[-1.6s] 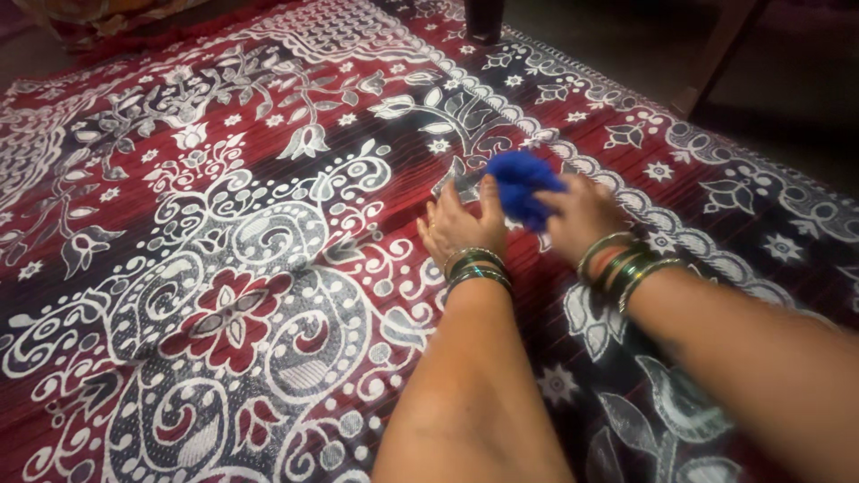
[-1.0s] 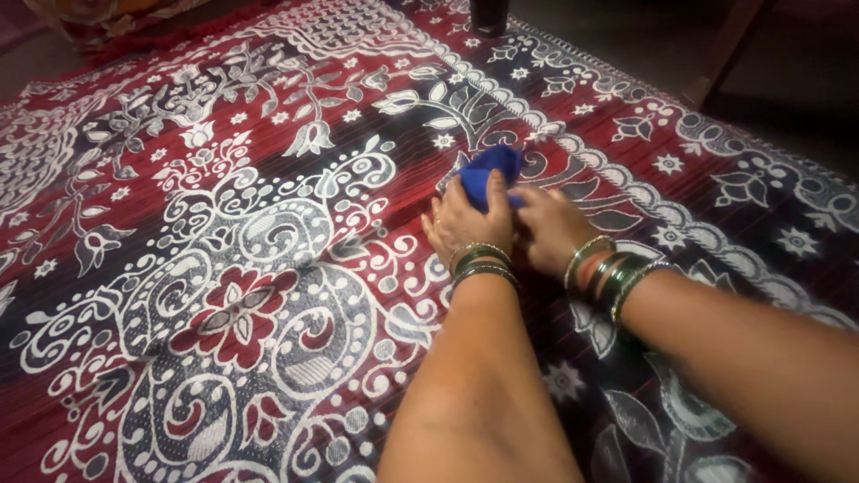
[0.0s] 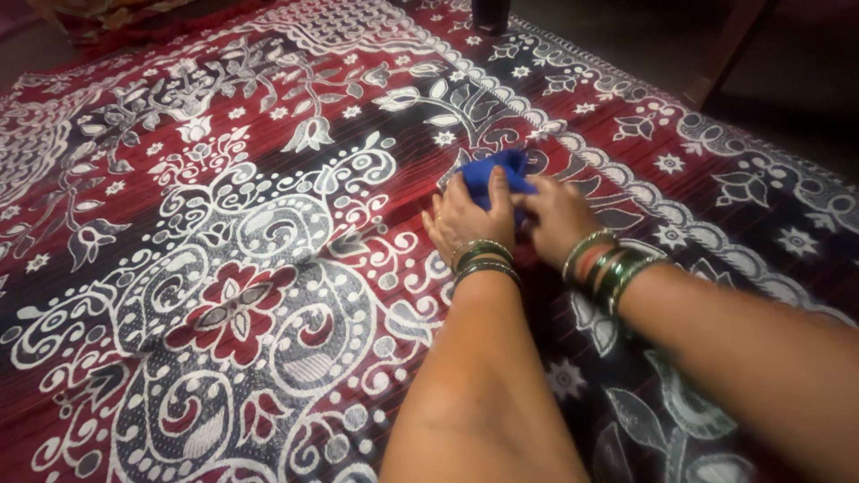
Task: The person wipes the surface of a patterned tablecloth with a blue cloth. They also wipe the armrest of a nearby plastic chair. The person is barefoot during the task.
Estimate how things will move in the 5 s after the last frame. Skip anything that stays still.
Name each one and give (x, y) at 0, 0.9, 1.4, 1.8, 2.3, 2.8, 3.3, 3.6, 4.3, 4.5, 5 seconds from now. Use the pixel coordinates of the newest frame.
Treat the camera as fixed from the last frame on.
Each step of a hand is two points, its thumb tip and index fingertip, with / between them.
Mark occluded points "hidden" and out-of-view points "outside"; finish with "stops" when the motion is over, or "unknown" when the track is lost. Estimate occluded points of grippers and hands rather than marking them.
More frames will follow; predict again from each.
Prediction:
blue cloth: (494, 174) (528, 181) (574, 136) (519, 169) (509, 167) (603, 143) (498, 170) (529, 168) (531, 174) (536, 176) (470, 235)
left hand: (498, 171)/(454, 175) (500, 174)/(458, 178) (504, 176)/(458, 180) (507, 174)/(453, 171) (506, 173)/(453, 171) (505, 174)/(453, 173) (502, 173)/(450, 173) (505, 173)/(453, 174) (484, 169)/(449, 175) (493, 171)/(458, 184) (431, 223)/(402, 226)
right hand: (527, 221)/(518, 200) (565, 211)/(548, 194) (594, 181)/(580, 154) (565, 201)/(549, 181) (549, 226)/(529, 207) (636, 174)/(631, 154) (544, 220)/(523, 199) (565, 206)/(548, 181) (568, 210)/(555, 187) (570, 215)/(559, 191) (500, 271)/(484, 240)

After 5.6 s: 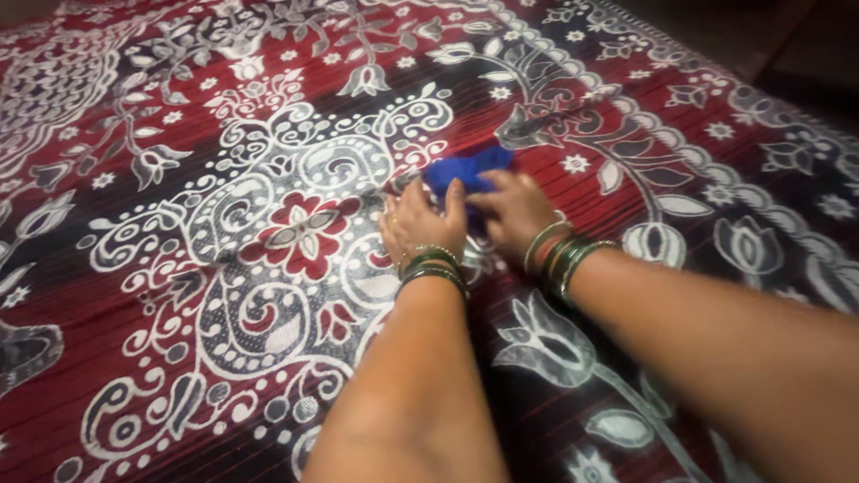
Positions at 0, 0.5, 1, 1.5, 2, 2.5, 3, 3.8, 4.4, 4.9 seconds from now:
blue cloth: (466, 176) (528, 125) (462, 154) (453, 142) (543, 126) (443, 163) (551, 130) (570, 165) (564, 168) (563, 154)
left hand: (456, 183)/(412, 178) (460, 178)/(416, 179) (456, 178)/(417, 181) (458, 177)/(416, 181) (464, 178)/(412, 175) (463, 179)/(409, 179) (462, 181)/(412, 180) (460, 195)/(415, 190) (419, 160)/(395, 180) (372, 126)/(352, 151)
right hand: (490, 219)/(473, 200) (551, 155)/(541, 132) (504, 179)/(489, 162) (488, 184)/(465, 166) (589, 158)/(585, 138) (480, 214)/(465, 195) (595, 166)/(584, 147) (605, 224)/(592, 193) (603, 220)/(592, 194) (593, 187)/(584, 156)

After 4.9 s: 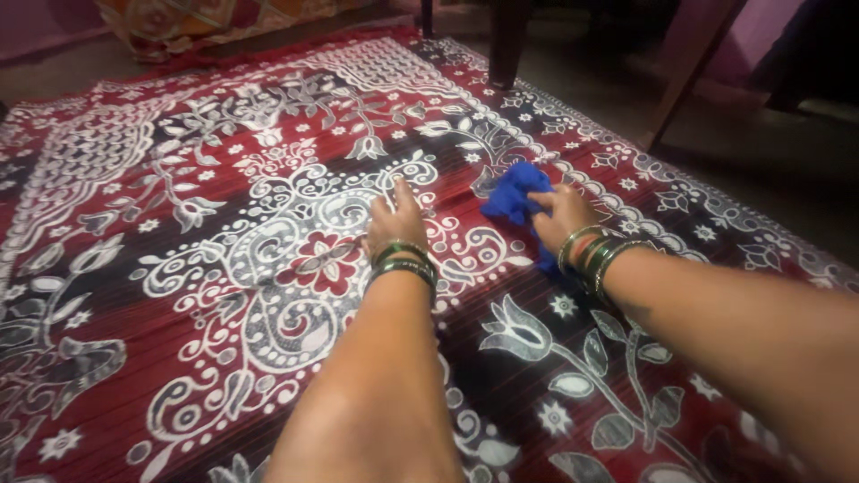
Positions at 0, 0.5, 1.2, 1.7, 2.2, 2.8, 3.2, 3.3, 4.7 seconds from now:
blue cloth: (517, 195) (524, 165) (557, 111) (583, 93) (591, 47) outside (385, 58) (393, 59) (667, 65)
left hand: (400, 179)/(380, 197) (384, 130)/(360, 154) (397, 66)/(358, 99) outside/(367, 35) outside/(336, 7) outside/(299, 4) outside/(262, 46) (296, 2)/(263, 51) outside/(560, 35)
right hand: (538, 214)/(530, 196) (546, 185)/(538, 161) (590, 143)/(573, 107) (618, 132)/(598, 87) (628, 88)/(610, 38) outside (421, 91)/(405, 52) (427, 98)/(411, 58) (680, 111)/(673, 71)

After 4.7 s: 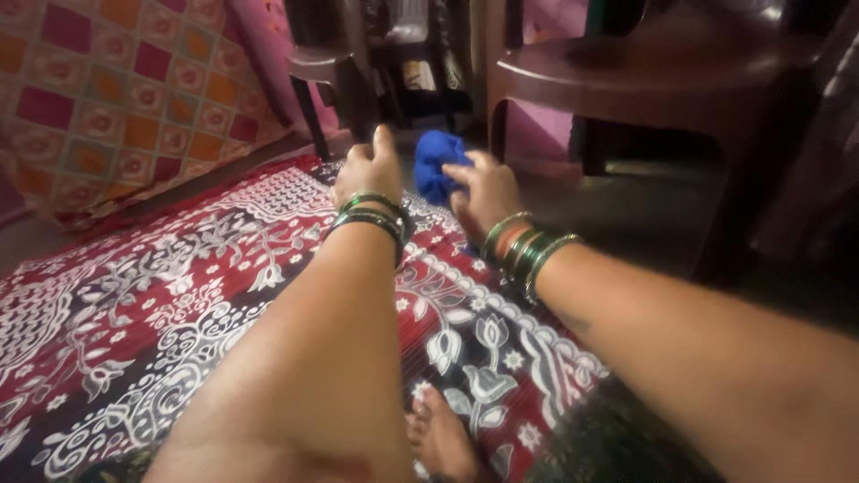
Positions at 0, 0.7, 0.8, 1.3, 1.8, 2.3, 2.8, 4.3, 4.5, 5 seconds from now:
blue cloth: (438, 166) (298, 200) (264, 208) (228, 251) (280, 254) (318, 290) (322, 303) (385, 262) (372, 258) (349, 280)
left hand: (381, 129)/(367, 153) (209, 177)/(213, 197) (177, 201)/(184, 216) (87, 260)/(111, 276) (193, 248)/(197, 262) (276, 287)/(264, 294) (299, 308)/(286, 308) (308, 313)/(286, 318) stops
right hand: (457, 197)/(446, 169) (322, 221)/(309, 193) (293, 232)/(279, 204) (250, 270)/(239, 247) (299, 270)/(288, 251) (337, 305)/(327, 289) (337, 327)/(325, 313) (410, 279)/(405, 269) (387, 278)/(380, 266) (383, 298)/(373, 286)

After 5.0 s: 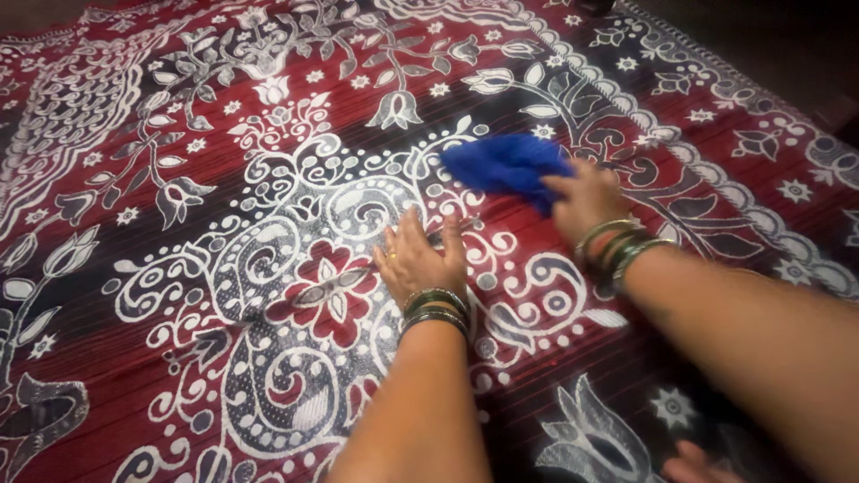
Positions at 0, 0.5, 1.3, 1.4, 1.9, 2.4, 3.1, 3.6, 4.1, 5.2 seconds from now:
blue cloth: (510, 165) (468, 179) (514, 144) (448, 182) (537, 135) (445, 184) (518, 135) (534, 135) (578, 125) (581, 125)
right hand: (562, 210)/(547, 185) (506, 225)/(484, 203) (536, 189)/(521, 163) (487, 218)/(470, 198) (589, 168)/(576, 147) (494, 222)/(474, 204) (541, 178)/(529, 149) (586, 171)/(575, 151) (602, 173)/(597, 149) (611, 157)/(608, 137)

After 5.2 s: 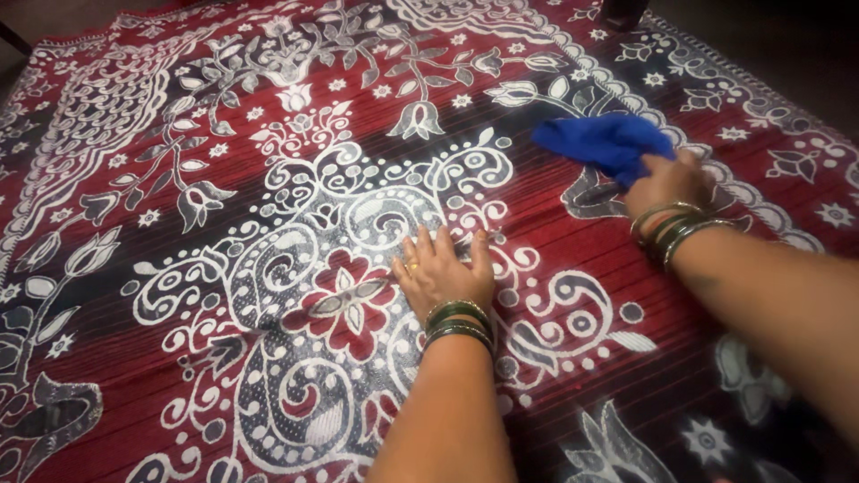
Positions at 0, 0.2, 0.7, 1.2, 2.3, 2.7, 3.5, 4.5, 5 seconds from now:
blue cloth: (607, 142) (585, 133) (574, 140) (521, 160) (454, 178) (553, 129) (529, 144) (558, 106) (493, 174)
left hand: (477, 234)/(436, 228) (475, 234)/(436, 227) (477, 235)/(437, 228) (478, 230)/(435, 215) (462, 211)/(418, 198) (470, 210)/(428, 199) (475, 193)/(442, 173) (478, 179)/(459, 158) (461, 164)/(439, 149)
right hand: (637, 176)/(634, 156) (601, 175)/(597, 147) (622, 175)/(613, 154) (551, 196)/(530, 185) (497, 214)/(478, 201) (601, 167)/(591, 146) (563, 176)/(543, 157) (569, 137)/(560, 115) (534, 197)/(514, 183)

